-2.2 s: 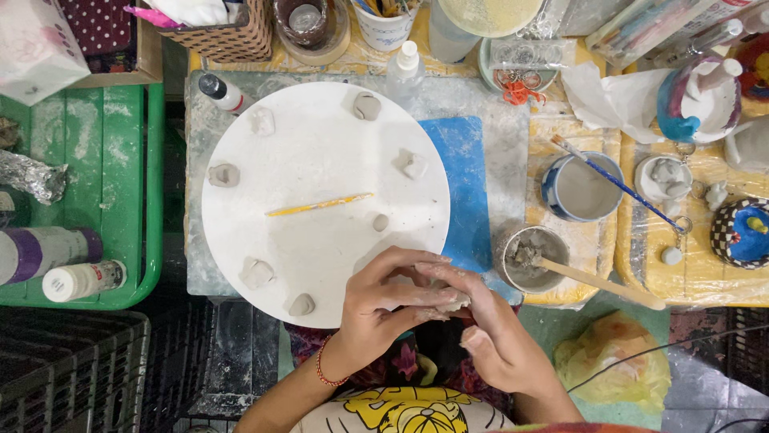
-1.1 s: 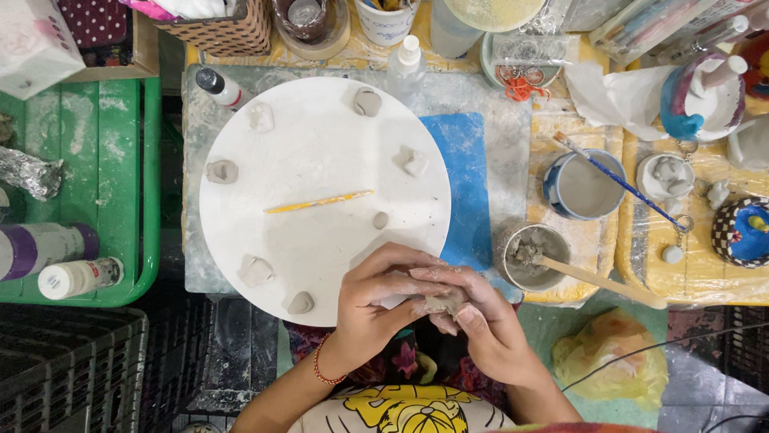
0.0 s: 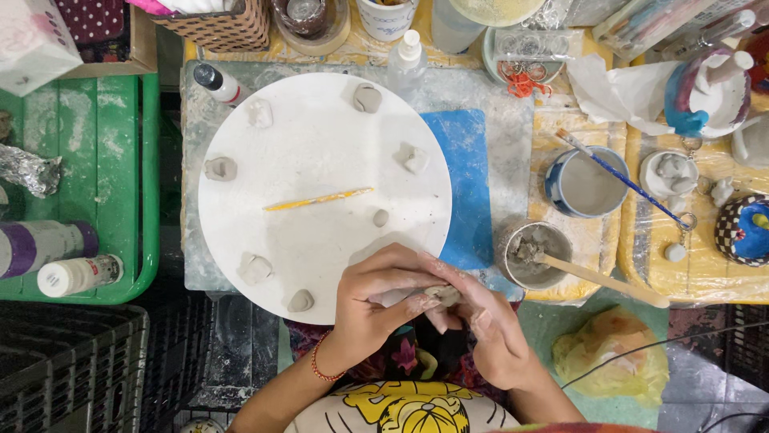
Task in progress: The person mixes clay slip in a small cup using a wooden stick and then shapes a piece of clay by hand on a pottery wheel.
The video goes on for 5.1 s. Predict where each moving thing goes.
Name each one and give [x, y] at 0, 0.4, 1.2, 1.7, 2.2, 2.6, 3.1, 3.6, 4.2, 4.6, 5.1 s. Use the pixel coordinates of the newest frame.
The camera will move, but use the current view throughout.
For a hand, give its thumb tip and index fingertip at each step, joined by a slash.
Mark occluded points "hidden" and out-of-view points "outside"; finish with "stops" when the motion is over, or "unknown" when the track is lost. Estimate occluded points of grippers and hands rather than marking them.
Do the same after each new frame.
right hand: [476, 308]/[431, 259] [452, 310]/[440, 270] [460, 283]/[446, 272] [459, 289]/[454, 276] [465, 300]/[447, 283] [465, 313]/[443, 288] [456, 301]/[452, 292] [463, 298]/[440, 279] [470, 295]/[450, 280] [460, 291]/[450, 279] [462, 292]/[449, 274]

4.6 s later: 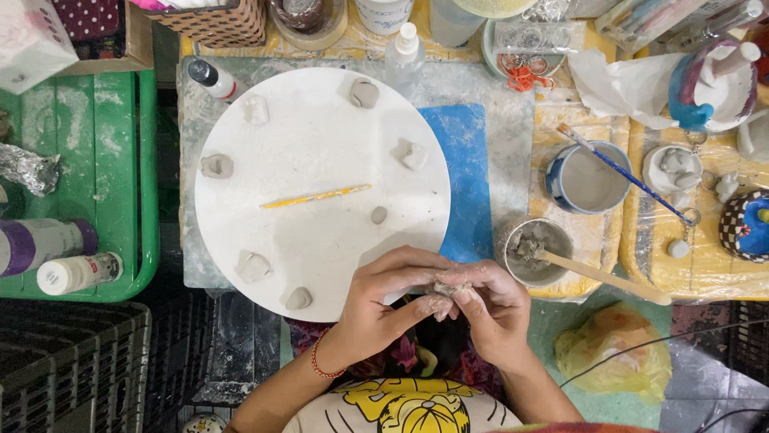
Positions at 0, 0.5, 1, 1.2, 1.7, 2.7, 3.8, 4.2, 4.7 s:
small lump of gray clay: [449, 290] [450, 287] [452, 307] [455, 314] [447, 300] [450, 300] [427, 262] [462, 274] [450, 351]
left hand: [437, 298]/[446, 277] [437, 288]/[448, 274] [429, 299]/[442, 291] [436, 303]/[446, 293] [435, 301]/[453, 292] [443, 308]/[456, 281] [419, 277]/[414, 261] [438, 332]/[426, 252] [407, 310]/[476, 264]
right hand: [460, 290]/[449, 278] [461, 291]/[448, 273] [471, 318]/[442, 288] [463, 331]/[453, 295] [451, 303]/[458, 296] [465, 305]/[454, 270] [444, 274]/[419, 237] [461, 280]/[442, 266] [440, 345]/[434, 326]

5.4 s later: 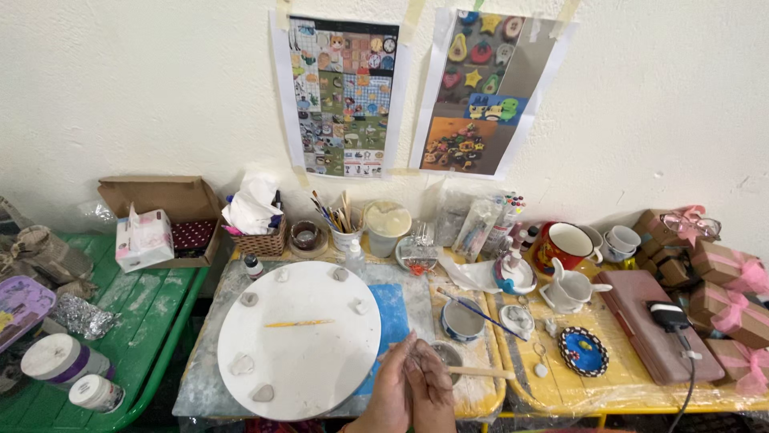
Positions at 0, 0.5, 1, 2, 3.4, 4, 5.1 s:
small lump of gray clay: hidden hidden hidden [403, 346] [403, 354] [403, 365] hidden
left hand: [407, 335]/[430, 361] [422, 309]/[436, 269] [403, 298]/[446, 289] [373, 304]/[437, 338] [364, 304]/[436, 291] [389, 316]/[445, 300] [394, 327]/[449, 301]
right hand: [408, 365]/[411, 344] [432, 343]/[426, 318] [415, 335]/[417, 310] [417, 339]/[412, 318] [404, 354]/[398, 329] [431, 364]/[403, 324] [419, 360]/[388, 328]

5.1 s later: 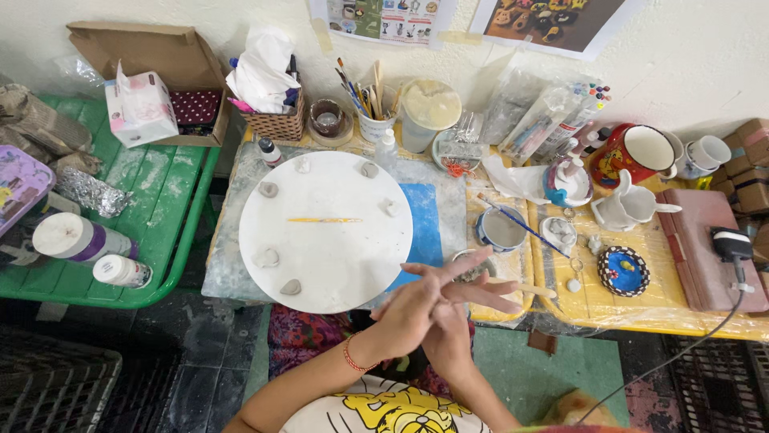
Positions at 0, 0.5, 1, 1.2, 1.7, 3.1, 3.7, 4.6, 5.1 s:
small lump of gray clay: hidden [416, 307] [420, 299] [414, 297] [413, 306] [419, 319] [418, 323] [425, 315] [404, 317]
left hand: [425, 265]/[483, 241] [382, 241]/[467, 240] [403, 254]/[447, 236] [370, 247]/[448, 236] [380, 247]/[450, 239] [394, 257]/[468, 238] [366, 261]/[459, 235] [426, 277]/[443, 226] [380, 257]/[454, 229]
right hand: [441, 301]/[406, 269] [423, 311]/[429, 285] [419, 311]/[421, 276] [416, 308]/[414, 284] [421, 310]/[417, 289] [424, 325]/[405, 286] [432, 327]/[412, 290] [424, 321]/[413, 297] [413, 341]/[414, 297]

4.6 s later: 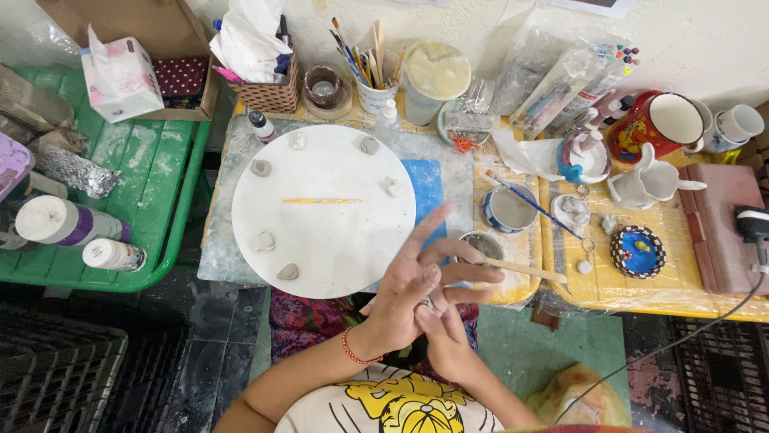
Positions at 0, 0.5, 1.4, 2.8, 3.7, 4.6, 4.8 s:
small lump of gray clay: [427, 304] [404, 314] hidden hidden hidden hidden hidden
left hand: [428, 271]/[446, 211] [377, 249]/[458, 216] [427, 241]/[438, 206] [405, 240]/[463, 217] [411, 222]/[431, 199] [420, 226]/[441, 213] [419, 227]/[441, 215]
right hand: [425, 308]/[414, 282] [414, 328]/[415, 281] [448, 324]/[488, 244] [372, 312]/[395, 214] [500, 231]/[509, 213] [526, 218]/[533, 209] [525, 217]/[532, 209]

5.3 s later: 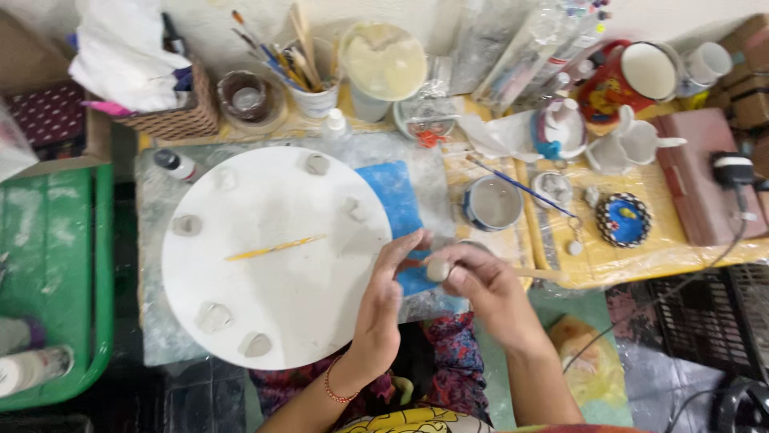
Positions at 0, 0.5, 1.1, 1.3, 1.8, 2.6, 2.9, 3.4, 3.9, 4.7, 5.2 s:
small lump of gray clay: [437, 269] [362, 304] [361, 323] [364, 325] [369, 330] [357, 322] [351, 318] [384, 312] [375, 302] [371, 320] [374, 329]
left hand: [397, 281]/[418, 234] [339, 252]/[383, 221] [307, 266]/[361, 226] [291, 266]/[362, 218] [293, 270]/[373, 235] [357, 279]/[385, 249] [315, 270]/[361, 239] [335, 279]/[380, 252] [318, 280]/[361, 230] [311, 276]/[370, 225] [298, 286]/[362, 229]
right hand: [452, 271]/[440, 258] [370, 315]/[410, 254] [375, 331]/[372, 306] [379, 331]/[378, 306] [388, 337]/[385, 310] [381, 321]/[414, 275] [357, 356]/[393, 281] [406, 315]/[403, 310] [393, 300]/[415, 259] [370, 335]/[423, 266] [394, 346]/[385, 335]

